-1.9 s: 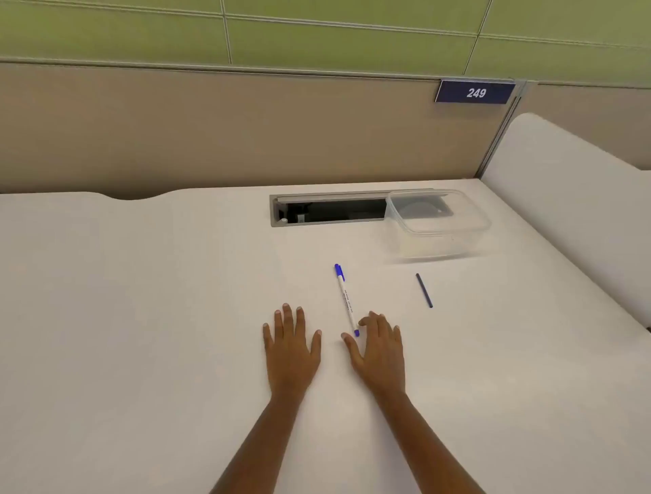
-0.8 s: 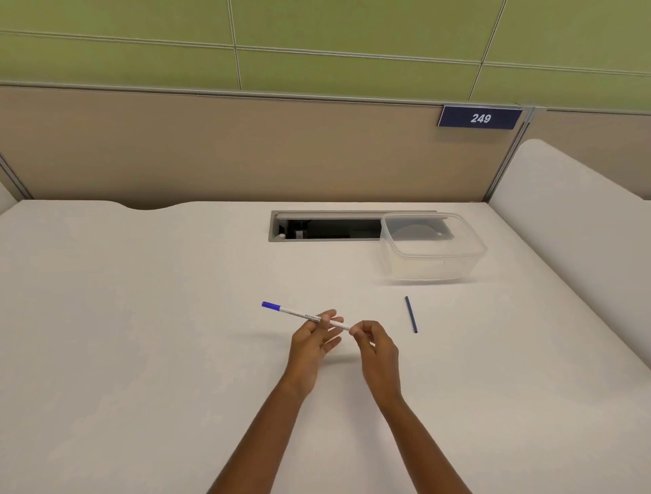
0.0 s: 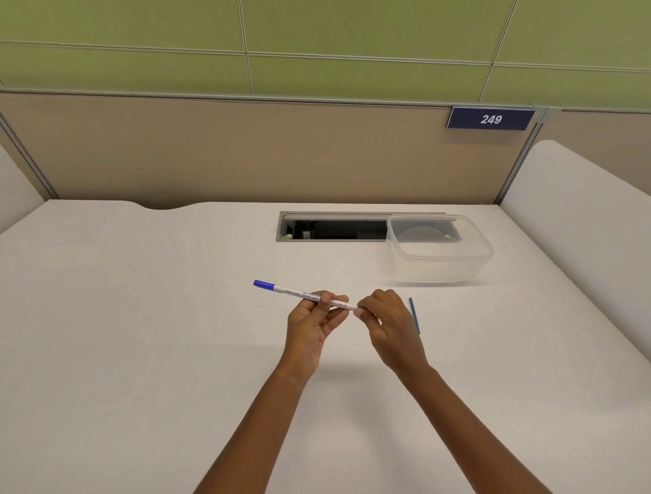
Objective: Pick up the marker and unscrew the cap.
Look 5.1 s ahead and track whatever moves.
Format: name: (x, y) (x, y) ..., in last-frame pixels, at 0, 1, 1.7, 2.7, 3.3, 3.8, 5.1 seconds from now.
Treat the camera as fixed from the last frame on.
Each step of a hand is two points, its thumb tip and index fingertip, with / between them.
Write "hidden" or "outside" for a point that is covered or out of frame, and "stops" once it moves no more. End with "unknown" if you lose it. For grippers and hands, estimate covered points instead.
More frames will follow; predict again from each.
right hand: (358, 307)/(359, 315) (359, 309)/(364, 305) (355, 297)/(363, 315) (358, 292)/(365, 315) (356, 309)/(361, 310) (365, 295)/(370, 316) (366, 298)/(369, 325)

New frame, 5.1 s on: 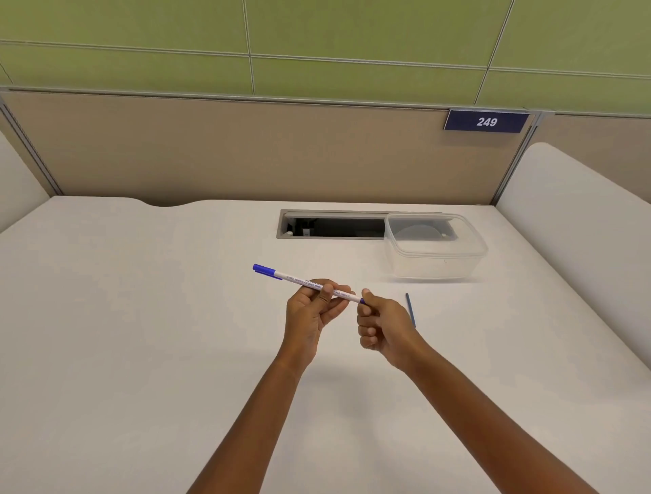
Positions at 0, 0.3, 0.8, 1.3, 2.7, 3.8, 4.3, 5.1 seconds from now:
short blue end cap: (362, 301) (359, 302) (358, 299) (356, 295) hidden hidden (361, 286) (363, 288)
left hand: (331, 283)/(338, 285) (324, 285)/(332, 283) (329, 282)/(337, 285) (320, 281)/(328, 280) (322, 278)/(330, 276) (324, 277)/(333, 275) stops
right hand: (364, 289)/(365, 313) (354, 313)/(362, 310) (361, 287)/(368, 316) (351, 300)/(353, 295) (355, 287)/(352, 297) (361, 283)/(358, 304) (354, 283)/(354, 293) (364, 276)/(364, 303)

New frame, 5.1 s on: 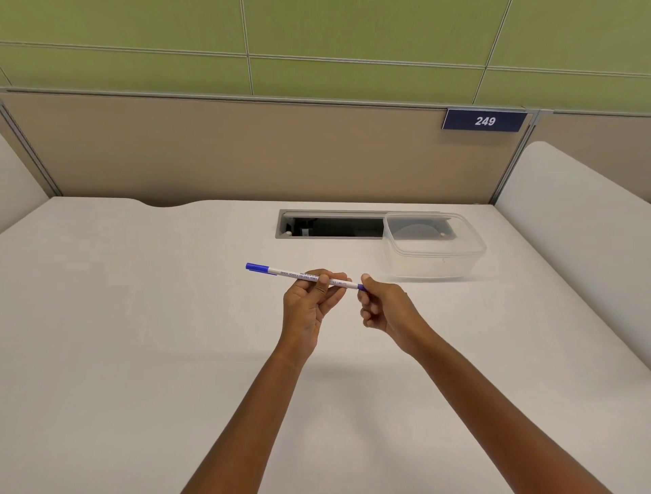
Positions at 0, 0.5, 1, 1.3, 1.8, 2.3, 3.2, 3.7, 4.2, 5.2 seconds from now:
right hand: (362, 275)/(362, 303) (361, 286)/(360, 289) (360, 274)/(354, 293) (357, 288)/(357, 286) (358, 279)/(353, 296) (365, 280)/(356, 300) (368, 277)/(360, 303) (359, 290)/(357, 289) (365, 274)/(358, 308) (359, 276)/(366, 310)

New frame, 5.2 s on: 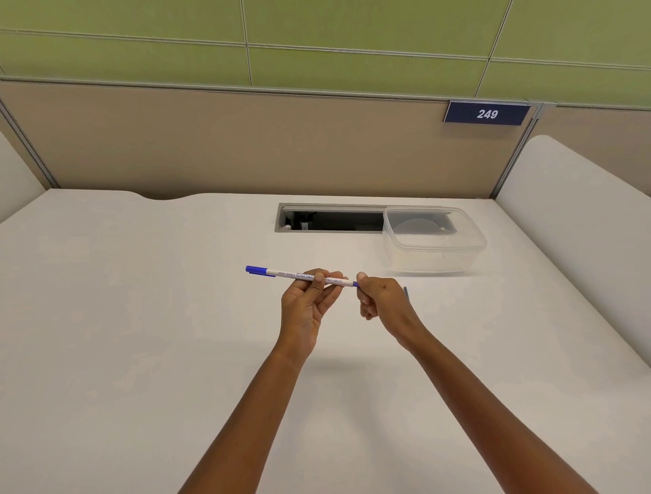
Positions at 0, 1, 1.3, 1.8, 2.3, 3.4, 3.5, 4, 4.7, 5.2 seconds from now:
right hand: (359, 270)/(365, 304) (360, 270)/(363, 304) (350, 290)/(353, 283) (358, 279)/(365, 307) (351, 289)/(355, 285) (361, 284)/(358, 290) (364, 281)/(358, 293) (360, 284)/(359, 289) (362, 291)/(362, 292) (364, 296)/(363, 297)

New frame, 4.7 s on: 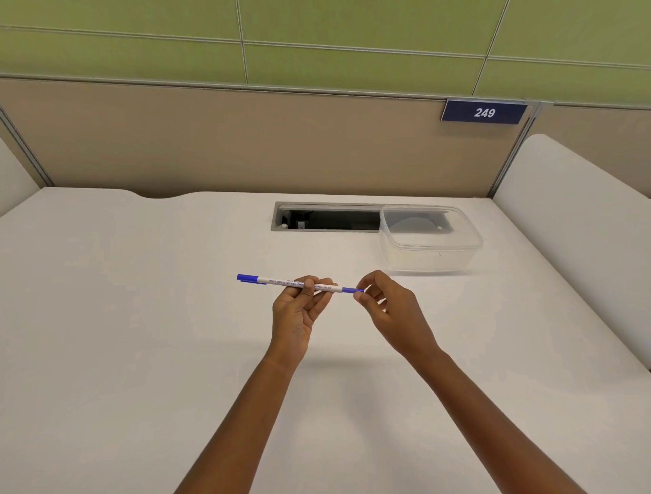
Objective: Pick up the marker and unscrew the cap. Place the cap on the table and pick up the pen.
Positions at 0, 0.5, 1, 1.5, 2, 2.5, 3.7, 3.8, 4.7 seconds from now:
white marker with blue cap: (290, 283) (292, 287) (291, 289) (285, 301) (288, 303) (309, 301) (358, 286) (355, 287) (357, 294)
short blue end cap: (352, 290) (354, 294) (354, 293) (368, 309) (367, 315) hidden hidden hidden (360, 311)
left hand: (310, 279)/(320, 278) (312, 283)/(321, 283) (310, 286)/(318, 286) (304, 298)/(312, 296) (306, 300)/(312, 300) (333, 305)/(340, 305) (304, 317)/(296, 295) stops
right hand: (356, 291)/(357, 291) (359, 296)/(358, 297) (362, 296)/(360, 300) (377, 314)/(375, 317) (373, 330)/(376, 324) (343, 313)/(341, 315) (342, 296)/(340, 296) (340, 297)/(339, 297) (345, 297)/(348, 301)

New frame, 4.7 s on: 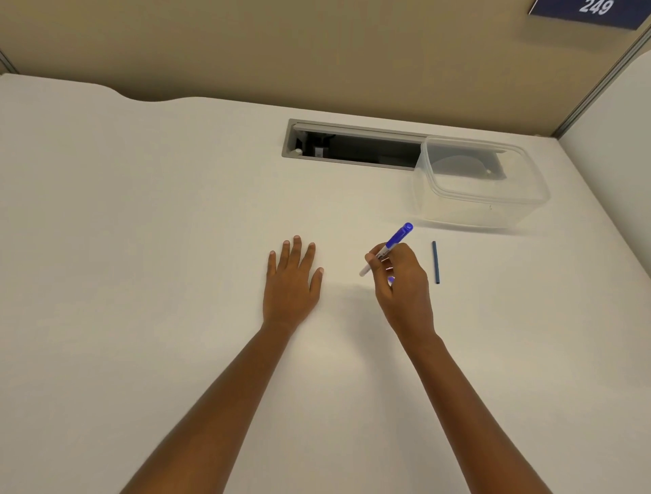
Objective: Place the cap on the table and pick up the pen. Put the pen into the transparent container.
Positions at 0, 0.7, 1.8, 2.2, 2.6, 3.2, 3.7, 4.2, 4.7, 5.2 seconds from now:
white marker with blue cap: (384, 251) (380, 256) (396, 237) (435, 177) (370, 218) (336, 273) (328, 272) stops
thin dark blue pen refill: hidden hidden (363, 277) (355, 260) (355, 260) (355, 260) (355, 256) (355, 259) (440, 196) (456, 174)
left hand: (315, 266)/(308, 239) (315, 267)/(308, 239) (315, 266)/(308, 239) (315, 267)/(308, 240) (316, 267)/(309, 239) (313, 266)/(308, 238) (314, 266)/(309, 239) (313, 266)/(308, 239) (344, 238)/(339, 215) (382, 226)/(375, 207)
right hand: (370, 255)/(373, 258) (367, 268)/(369, 263) (372, 253)/(371, 252) (397, 203)/(396, 198) (356, 251)/(365, 235) (331, 284)/(337, 272) (353, 258)/(360, 248) (366, 261)/(358, 265) (447, 197)/(443, 192) (465, 169)/(460, 169)

